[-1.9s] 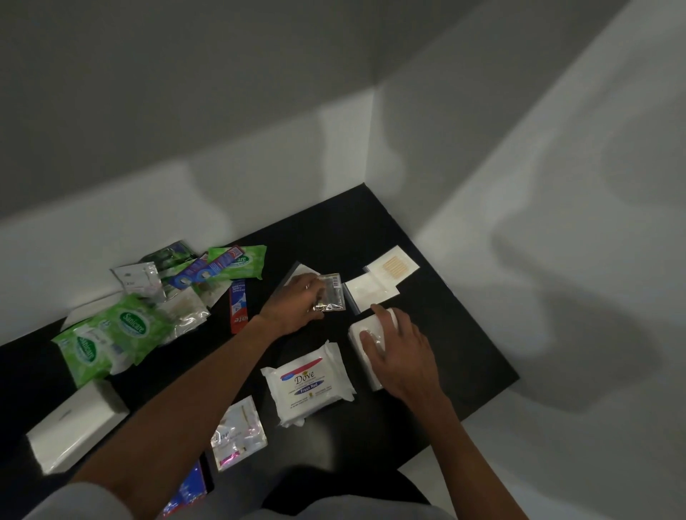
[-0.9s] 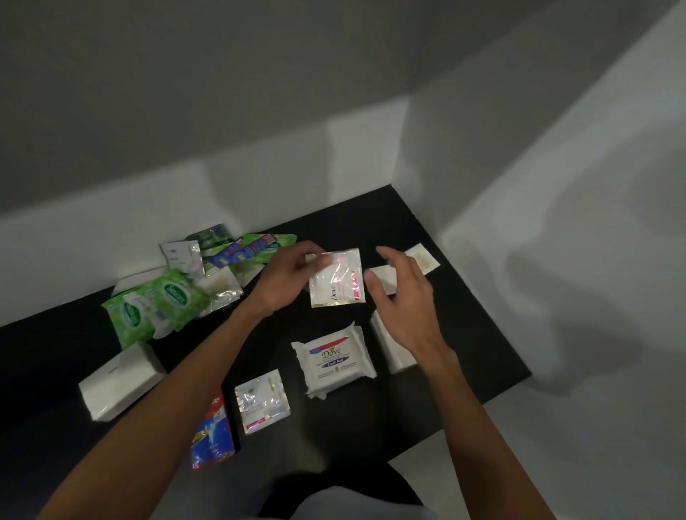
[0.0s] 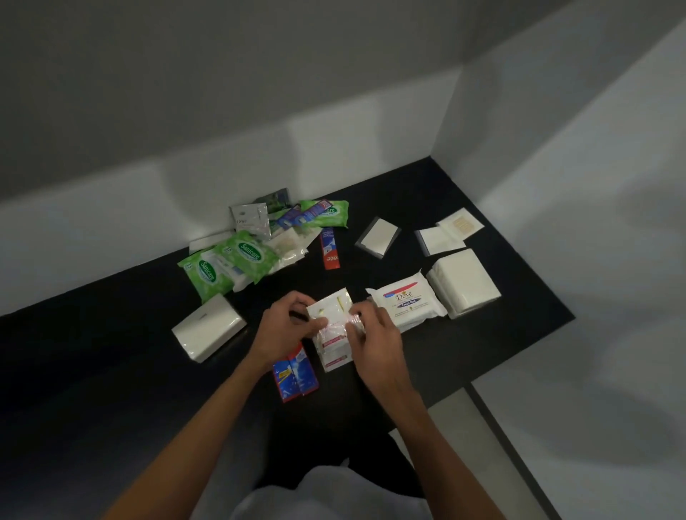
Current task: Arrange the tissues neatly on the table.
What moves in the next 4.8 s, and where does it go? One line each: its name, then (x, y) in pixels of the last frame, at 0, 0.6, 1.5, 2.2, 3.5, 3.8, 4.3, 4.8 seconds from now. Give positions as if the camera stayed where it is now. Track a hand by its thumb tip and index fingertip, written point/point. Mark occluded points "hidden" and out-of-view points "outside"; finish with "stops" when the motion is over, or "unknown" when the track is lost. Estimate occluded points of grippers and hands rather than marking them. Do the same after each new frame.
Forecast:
silver Dove sachet: (334, 319) (335, 342) (343, 337) stops
white tissue pack: (209, 327) (209, 327) (197, 329) (233, 320) (413, 279) (471, 270) (475, 273) (469, 275)
left hand: (325, 322)/(315, 306) (327, 346)/(321, 328) (260, 326)/(247, 298) (243, 325)/(218, 305) (387, 272)/(379, 265) (453, 244)/(449, 244) (468, 250)/(456, 247) (462, 253)/(452, 251)
right hand: (350, 323)/(352, 310) (344, 358)/(348, 341) (327, 351)/(334, 329) (327, 355)/(332, 327) (417, 299)/(457, 268) (483, 284)/(513, 270) (491, 275)/(511, 275) (482, 277)/(501, 274)

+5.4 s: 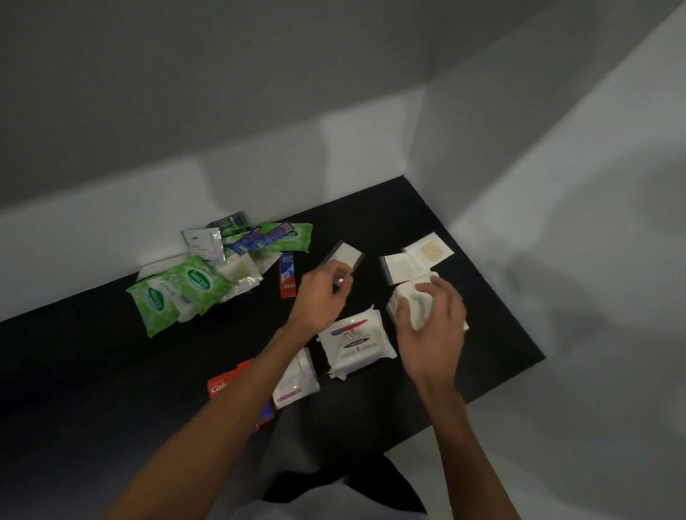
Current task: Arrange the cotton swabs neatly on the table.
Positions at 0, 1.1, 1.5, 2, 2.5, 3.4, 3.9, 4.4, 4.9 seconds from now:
red and blue Colgate sachet: (287, 274) (286, 273) (277, 284) (261, 285) (239, 316) (219, 367) (243, 366) (235, 393) (232, 396)
red and blue Colgate sachet: (271, 236) (273, 235) (270, 238) (252, 247) (213, 330) (197, 386) (190, 393) (199, 405) (204, 402)
left hand: (348, 280)/(350, 268) (247, 256)/(266, 246) (243, 264)/(258, 252) (242, 236)/(242, 231) (196, 294)/(198, 298) (208, 359)/(217, 352) (192, 360)/(199, 349) (217, 402)/(211, 379) (208, 388)/(195, 352)
right hand: (402, 302)/(418, 286) (278, 307)/(282, 279) (271, 315)/(270, 295) (268, 290)/(262, 276) (245, 300)/(250, 294) (217, 343)/(219, 333) (253, 364)/(254, 358) (247, 386)/(250, 383) (237, 385)/(238, 380)

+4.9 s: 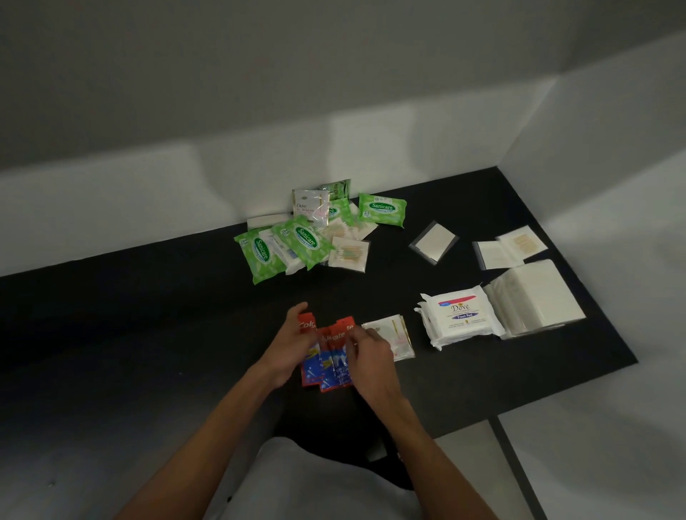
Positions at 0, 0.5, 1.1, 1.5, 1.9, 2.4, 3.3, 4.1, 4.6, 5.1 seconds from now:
red and blue Colgate sachet: (310, 350) (312, 353) (317, 357) (319, 358) (322, 359) stops
green Sanicare wipes pack: (260, 254) (260, 254) (260, 254) (260, 254) (260, 254) (260, 254) (260, 253) (242, 290) (280, 290) (301, 288)
green Sanicare wipes pack: (305, 240) (305, 240) (305, 240) (305, 240) (305, 240) (305, 240) (304, 238) (331, 287) (340, 296) (354, 290)
left hand: (325, 335)/(307, 303) (316, 354)/(303, 327) (316, 361)/(303, 332) (327, 364)/(304, 324) (329, 361)/(309, 325) (316, 338)/(306, 324) (275, 257)/(243, 265) (251, 300)/(233, 296) (290, 304)/(269, 286) (298, 283)/(294, 280)
right hand: (349, 338)/(346, 334) (329, 363)/(330, 351) (328, 374)/(326, 359) (336, 335)/(342, 317) (337, 341)/(335, 314) (335, 323)/(339, 311) (309, 248)/(333, 250) (348, 278)/(355, 270) (357, 289)/(371, 272) (320, 289)/(334, 285)

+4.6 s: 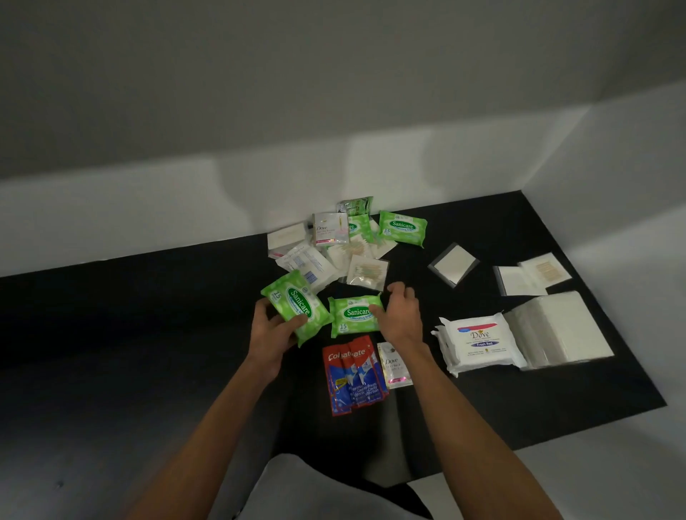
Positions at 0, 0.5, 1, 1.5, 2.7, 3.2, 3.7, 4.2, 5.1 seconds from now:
green Sanicare wipes pack: (297, 306) (318, 304) (354, 310) (358, 311) (373, 310) stops
green Sanicare wipes pack: (356, 314) (371, 311) hidden hidden hidden hidden hidden hidden hidden
clear bag of cotton swabs: (453, 264) (453, 264) (453, 264) (453, 264) (458, 258) (459, 268) (449, 269) (451, 263) (482, 261)
clear bag of cotton swabs: (518, 281) (518, 281) (518, 281) (518, 281) (518, 281) (518, 281) (515, 283) (488, 272) (471, 259)
left hand: (306, 320)/(286, 300) (316, 300)/(311, 296) (345, 314)/(330, 306) (349, 316)/(330, 295) (429, 287)/(434, 279) (460, 268)/(449, 261) (453, 270)/(440, 257) (453, 258)/(446, 250) (484, 249)/(480, 240)
right hand: (373, 308)/(388, 291) (337, 307)/(351, 303) (368, 310)/(382, 299) (370, 312)/(384, 296) (451, 282)/(448, 262) (472, 264)/(466, 248) (518, 275)/(506, 256) (495, 262)/(492, 256) (496, 239)/(507, 232)

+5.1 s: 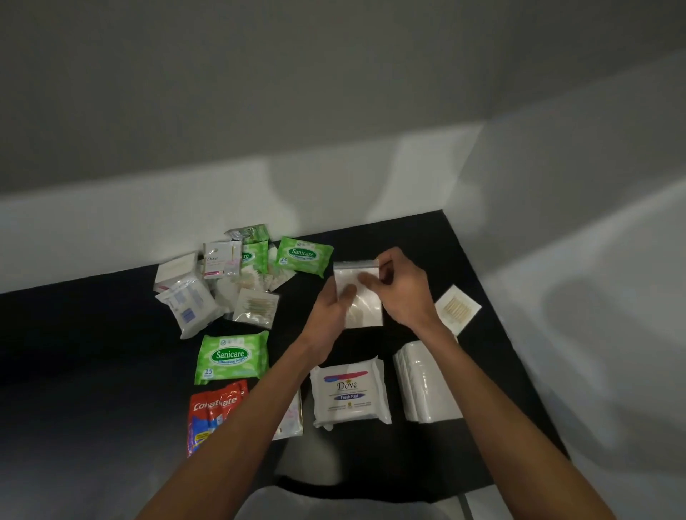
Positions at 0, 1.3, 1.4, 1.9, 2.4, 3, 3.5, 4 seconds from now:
clear bag of cotton swabs: (457, 309) (443, 262) (427, 258) (328, 292) (295, 297) (321, 324) (321, 330) (317, 333)
clear bag of cotton swabs: (256, 308) (256, 308) (256, 308) (256, 308) (256, 308) (262, 307) (263, 308) (280, 291)
left hand: (354, 287)/(356, 276) (363, 283)/(361, 274) (357, 280)/(357, 273) (317, 279)/(322, 277) (287, 288)/(293, 283) (250, 307)/(227, 303) (258, 309)/(232, 297) (278, 296)/(270, 284)
right hand: (363, 277)/(376, 269) (453, 253)/(444, 249) (436, 253)/(428, 246) (336, 289)/(342, 283) (299, 295)/(306, 285) (328, 322)/(329, 317) (325, 332)/(342, 300) (297, 301)/(303, 285)

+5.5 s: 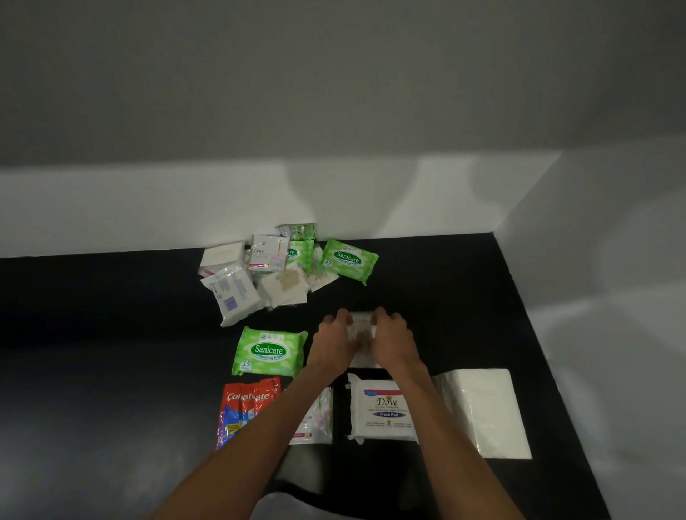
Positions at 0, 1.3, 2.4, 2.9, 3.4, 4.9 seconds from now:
green Sanicare wipes pack: (348, 261) (352, 261) (266, 333) (274, 342) (270, 347) (281, 346)
left hand: (359, 339)/(349, 321) (339, 260)/(334, 256) (239, 341)/(228, 326) (250, 351)/(239, 336) (251, 352)/(231, 329) (221, 304)/(223, 300)
right hand: (367, 339)/(375, 317) (361, 271)/(375, 273) (275, 336)/(298, 330) (283, 347)/(302, 339) (281, 352)/(284, 332) (225, 317)/(243, 283)

